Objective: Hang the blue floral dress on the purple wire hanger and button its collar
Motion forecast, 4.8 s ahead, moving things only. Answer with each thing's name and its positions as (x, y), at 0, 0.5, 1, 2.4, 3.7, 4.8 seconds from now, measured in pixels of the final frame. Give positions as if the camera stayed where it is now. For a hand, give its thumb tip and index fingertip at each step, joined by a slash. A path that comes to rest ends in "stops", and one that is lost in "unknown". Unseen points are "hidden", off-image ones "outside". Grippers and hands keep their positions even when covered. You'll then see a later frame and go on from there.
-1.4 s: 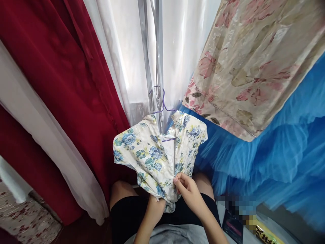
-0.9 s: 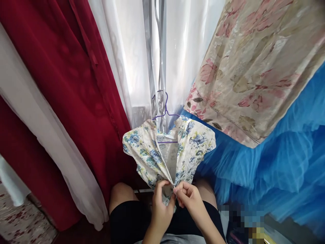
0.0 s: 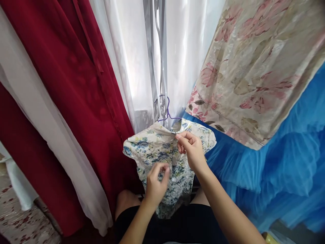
blue floral dress: (169, 163) (168, 163) (176, 164) (187, 194) (169, 171) (170, 168)
left hand: (168, 169)/(169, 166) (153, 129)/(154, 130) (146, 155)/(147, 158) (155, 199)/(148, 204) (150, 134)/(145, 137) (133, 142)/(133, 138)
right hand: (177, 135)/(177, 140) (170, 146)/(173, 152) (182, 165)/(184, 173) (201, 175)/(201, 177) (195, 142)/(197, 124) unknown

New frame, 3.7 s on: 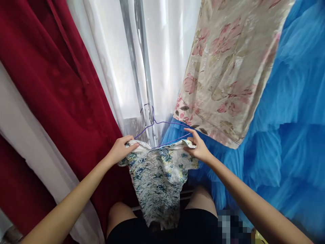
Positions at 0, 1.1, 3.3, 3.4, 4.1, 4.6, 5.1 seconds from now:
blue floral dress: (159, 178) (161, 175) (146, 182) (145, 182) (147, 180) (153, 171) (154, 169)
purple wire hanger: (156, 130) (156, 130) hidden (144, 136) stops
left hand: (139, 142)/(133, 146) (122, 151)/(123, 148) unknown

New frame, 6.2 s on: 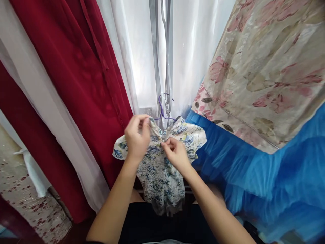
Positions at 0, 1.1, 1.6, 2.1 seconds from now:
blue floral dress: (160, 163) (174, 206) (199, 196) (180, 161)
left hand: (145, 119)/(148, 119) (173, 173)/(176, 173) (170, 195)/(166, 199) (158, 175)/(157, 178)
right hand: (162, 143)/(167, 149) (175, 191)/(164, 189) (209, 172)/(215, 175) (185, 121)/(186, 120)

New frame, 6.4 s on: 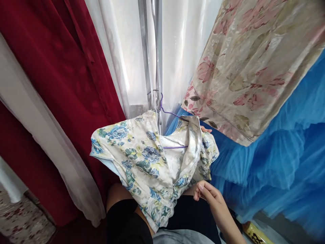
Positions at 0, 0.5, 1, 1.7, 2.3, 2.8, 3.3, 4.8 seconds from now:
blue floral dress: hidden (156, 160) (155, 155) (162, 150) (160, 155) (160, 155) (159, 150) (177, 205)
right hand: (198, 183)/(197, 195) (168, 179)/(166, 187) (166, 172)/(167, 178) (170, 173)/(172, 181) (164, 122)/(164, 126) (166, 125)/(170, 130) (166, 150)/(170, 154) (182, 188)/(191, 195)

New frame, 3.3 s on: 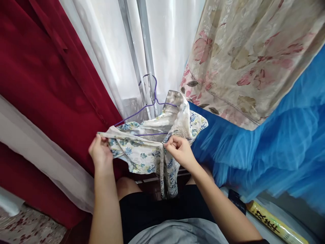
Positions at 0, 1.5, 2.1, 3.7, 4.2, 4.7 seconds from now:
blue floral dress: (157, 146) (183, 200) (149, 155) (166, 159) (167, 150) (165, 153)
right hand: (165, 144)/(170, 149) (187, 184)/(196, 190) (174, 129)/(172, 126) (202, 129)/(201, 134) unknown

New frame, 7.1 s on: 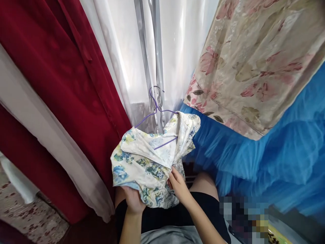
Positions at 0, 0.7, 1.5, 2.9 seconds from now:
blue floral dress: (154, 166) (157, 159) (154, 158) (169, 171)
purple wire hanger: (158, 119) (149, 116) stops
left hand: (120, 182)/(138, 161) (165, 186)/(162, 180) (150, 141)/(153, 131) (159, 147)/(161, 151)
right hand: (169, 170)/(168, 174) (163, 182)/(166, 191) (157, 128)/(159, 134) (186, 153)/(185, 158)

